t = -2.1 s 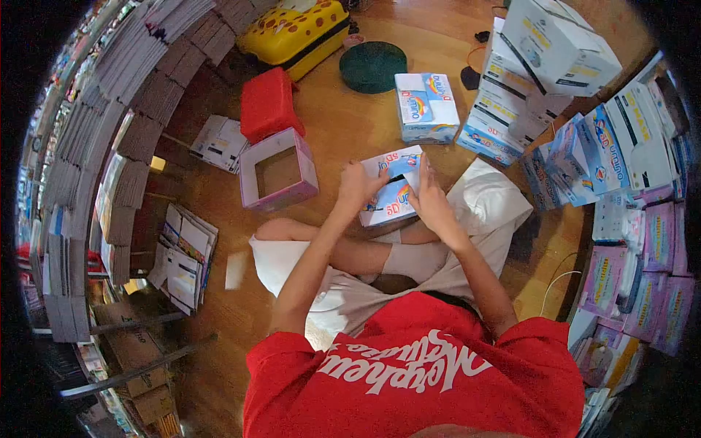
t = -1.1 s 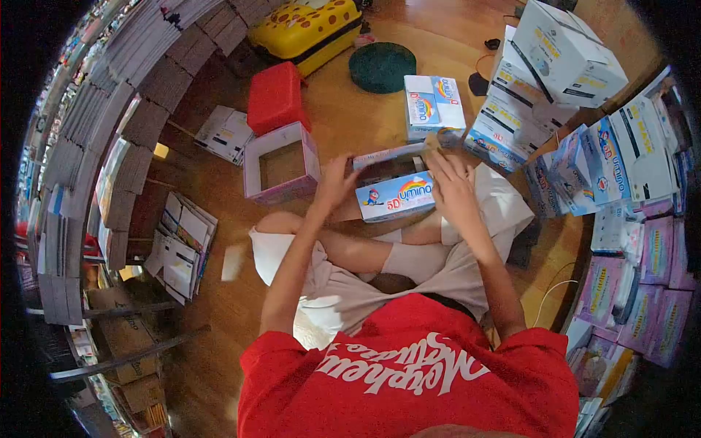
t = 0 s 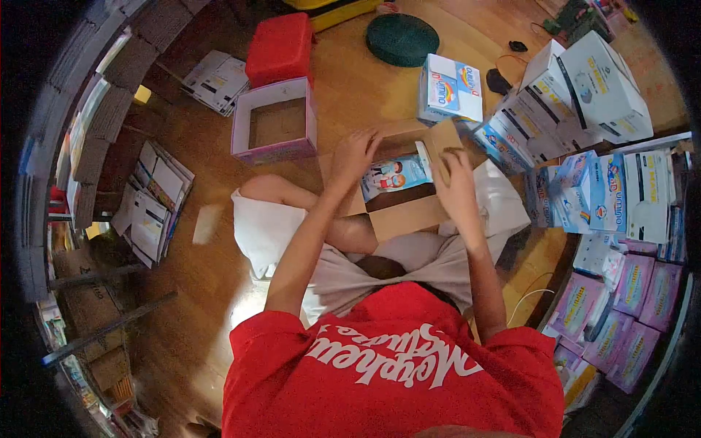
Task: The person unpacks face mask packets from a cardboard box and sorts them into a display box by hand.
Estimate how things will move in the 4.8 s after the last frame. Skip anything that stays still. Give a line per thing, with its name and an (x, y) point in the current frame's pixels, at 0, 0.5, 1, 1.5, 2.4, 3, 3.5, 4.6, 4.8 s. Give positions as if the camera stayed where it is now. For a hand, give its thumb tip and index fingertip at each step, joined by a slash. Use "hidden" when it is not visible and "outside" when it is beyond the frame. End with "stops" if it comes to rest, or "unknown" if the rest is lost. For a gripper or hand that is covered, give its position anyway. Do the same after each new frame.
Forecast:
pink display box: (275, 122) (275, 122) (275, 122) (275, 122) (298, 123) (292, 120) (297, 120) (304, 119) (304, 119)
blue kids' face mask packet: (396, 174) (396, 174) (402, 160) (348, 124) (304, 78) (261, 109) (260, 107) (261, 102) (263, 103)
left hand: (380, 139)/(376, 131) (378, 139)/(372, 131) (379, 139)/(372, 128) (368, 166)/(372, 141) (299, 158)/(301, 151) (300, 162)/(300, 154) (299, 163)/(306, 148) (272, 102)/(262, 90) (279, 112)/(273, 99)
right hand: (431, 167)/(441, 158) (429, 149)/(436, 145) (432, 145)/(431, 132) (369, 99)/(371, 85) (321, 71)/(323, 58) (259, 102)/(250, 94) (261, 102)/(252, 94) (477, 191)/(489, 171) (469, 186)/(478, 169)

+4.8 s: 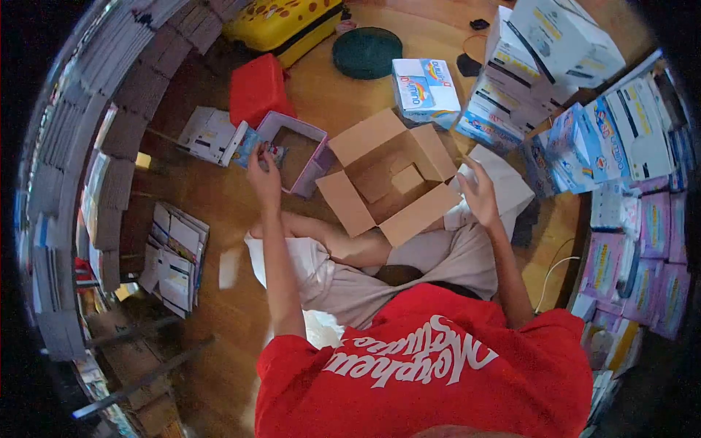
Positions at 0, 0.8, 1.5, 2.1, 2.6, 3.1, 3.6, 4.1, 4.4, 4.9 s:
blue and white rainbow-print cardboard box: (390, 177) (396, 130) (317, 48) stops
blue and white rainbow-print cardboard box: (425, 91) (425, 92) (425, 92) (393, 153) (390, 165) (386, 170) (386, 171) (387, 170) (386, 165) (404, 172)
left hand: (267, 153)/(259, 142) (253, 158)/(247, 148) (251, 157)/(246, 148) (294, 156)/(290, 143) (399, 191)/(359, 167) (372, 190)/(362, 181) (365, 190)/(357, 178) (337, 180)/(340, 179) (357, 190)/(356, 166) (382, 196)/(354, 164)
right hand: (460, 176)/(465, 157) (444, 120)/(454, 120) (407, 101)/(430, 78) (396, 179)/(412, 141) (414, 193)/(422, 169) (415, 195)/(422, 171) (420, 216)/(422, 206) (432, 231)/(428, 218) (401, 192)/(399, 185) (438, 154)/(444, 143)

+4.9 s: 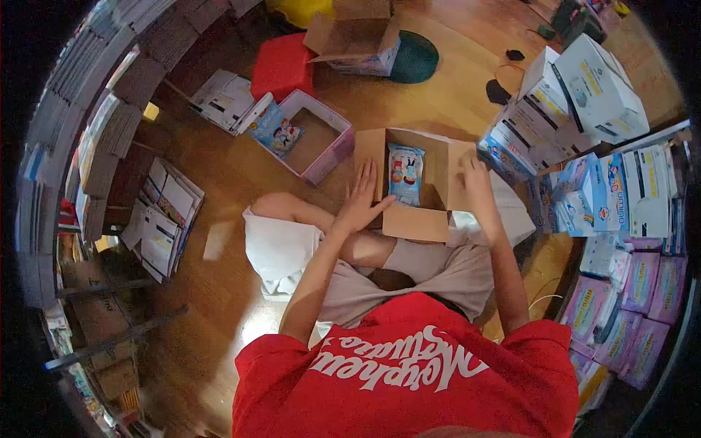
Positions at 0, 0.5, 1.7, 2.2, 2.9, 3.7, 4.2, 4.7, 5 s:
blue and white rainbow-print cardboard box: (416, 181) (418, 179) (419, 149) (404, 172) stops
blue kids' face mask packet: (272, 127) (272, 127) (272, 127) (272, 127) (270, 124) (272, 123) (267, 123) (290, 147) (298, 138)
blue kids' face mask packet: (405, 174) (407, 169) (401, 199) (352, 137) (281, 116) (286, 109) (287, 110) (311, 109) (318, 105)
left hand: (394, 199)/(372, 162) (393, 198)/(373, 161) (361, 178)/(369, 165) (340, 171)/(335, 154) (278, 129)/(262, 120) (276, 129)/(263, 125) (271, 124)/(259, 120) (293, 153)/(278, 146) (283, 132)/(277, 119)
right hand: (456, 171)/(464, 162) (404, 194)/(407, 184) (430, 186)/(431, 186) (375, 122)/(372, 104) (289, 110)/(277, 108) (284, 101)/(282, 73) (286, 103)/(282, 82) (309, 98)/(310, 83) (323, 93)/(318, 80)

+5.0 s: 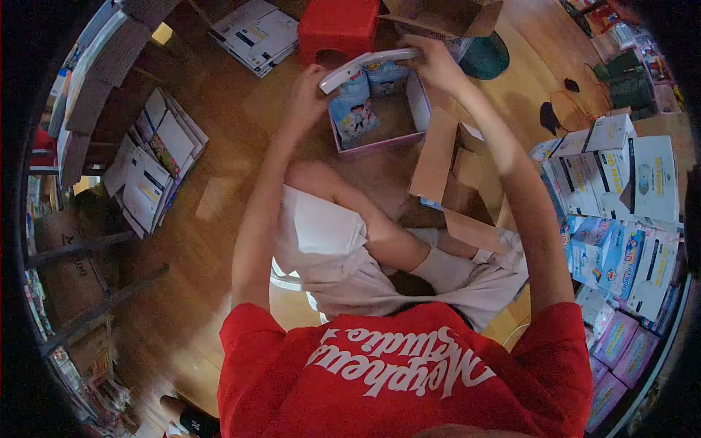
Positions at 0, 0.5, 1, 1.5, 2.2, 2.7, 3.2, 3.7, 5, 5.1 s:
blue and white rainbow-print cardboard box: (464, 181) (464, 181) (464, 181) (464, 181) (464, 181) (464, 181) (464, 181) (464, 181) (524, 115) (529, 48)
blue kids' face mask packet: (349, 103) (345, 81) (346, 79) (349, 74) (346, 75) (345, 73) (347, 72) (348, 74) (356, 78) (356, 78)
left hand: (336, 92)/(332, 73) (329, 80)/(328, 57) (336, 88)/(328, 63) (351, 83)/(342, 58) (350, 84)/(334, 61) (349, 79)/(331, 60) (351, 77)/(331, 56) (352, 83)/(326, 56) (356, 137)/(351, 126) (355, 139)/(350, 128)
right hand: (402, 62)/(400, 44) (405, 55)/(403, 33) (394, 65)/(402, 49) (401, 66)/(401, 52) (399, 71)/(405, 45) (405, 64)/(410, 49) (398, 53)/(397, 47) (414, 66)/(426, 42) (571, 164)/(556, 155) (600, 98)/(579, 81)

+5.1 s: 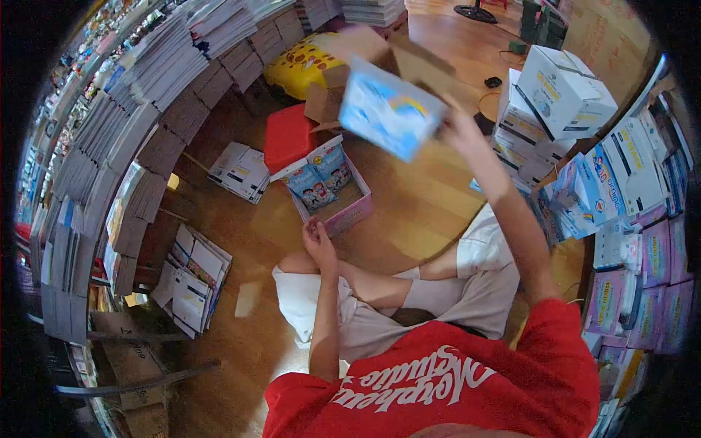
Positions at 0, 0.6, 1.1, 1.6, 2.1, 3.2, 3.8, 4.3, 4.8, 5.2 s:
blue and white rainbow-print cardboard box: (394, 96) (232, 132) stops
white cardboard box with black stripe: (565, 92) (565, 92) (565, 89) (438, 174) (411, 217) (458, 239) (442, 233) (437, 194) (424, 195) (425, 195)
left hand: (318, 224)/(314, 218) (319, 229)/(314, 221) (317, 229)/(314, 222) (353, 226)/(349, 213) (400, 227)/(375, 217) (433, 249)/(429, 217) (394, 218)/(388, 227) (377, 210)/(378, 204) (386, 220)/(379, 197) (408, 224)/(412, 199)
right hand: (440, 90)/(424, 92) (500, 92)/(528, 60) (559, 98)/(588, 81) (458, 238)/(467, 191) (418, 261)/(423, 221) (443, 229)/(450, 224) (461, 219)/(476, 217) (486, 183)/(483, 169) (465, 194)/(466, 183) (451, 203)/(438, 195)

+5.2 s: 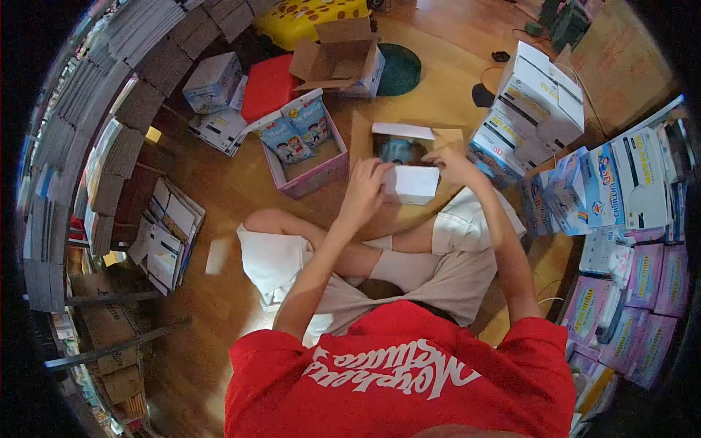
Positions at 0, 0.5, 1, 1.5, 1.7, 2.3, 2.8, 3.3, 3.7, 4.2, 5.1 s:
pink display box: (306, 155) (306, 155) (306, 155) (310, 156) (303, 163) (353, 236) (370, 263) (379, 270) (386, 266) (392, 268) (392, 265)
white cardboard box with black stripe: (405, 160) (397, 175) (390, 181) (397, 162) stops
blue kids' face mask packet: (280, 139) (280, 139) (280, 139) (280, 139) (280, 139) (280, 139) (280, 139) (280, 139) (280, 139) (364, 215) (371, 200)
blue kids' face mask packet: (309, 119) (309, 119) (309, 119) (309, 119) (309, 119) (309, 119) (309, 119) (402, 225) (412, 212) stops
blue kids' face mask packet: (399, 151) (374, 178) (302, 184) (475, 218) (492, 219) (413, 340) (408, 329) (425, 334) (427, 327) (447, 321) (344, 248)
left hand: (383, 190)/(389, 163) (374, 232)/(376, 231) (370, 231)/(381, 224) (280, 169)/(274, 161) (267, 175)/(262, 163) (291, 259)/(274, 215) (372, 289)/(389, 276) (388, 266)/(395, 259) (401, 245)/(425, 227) (370, 264)/(367, 260) (359, 262)/(349, 206)
right hand: (434, 173)/(422, 162) (378, 160)/(387, 143) (395, 175)/(402, 157) (494, 224)/(514, 205) (500, 231)/(523, 212) (432, 296)/(417, 262) (431, 333)/(424, 307) (444, 341)/(435, 317) (449, 336)/(439, 312) (461, 331)/(445, 304) (382, 247)/(389, 226)

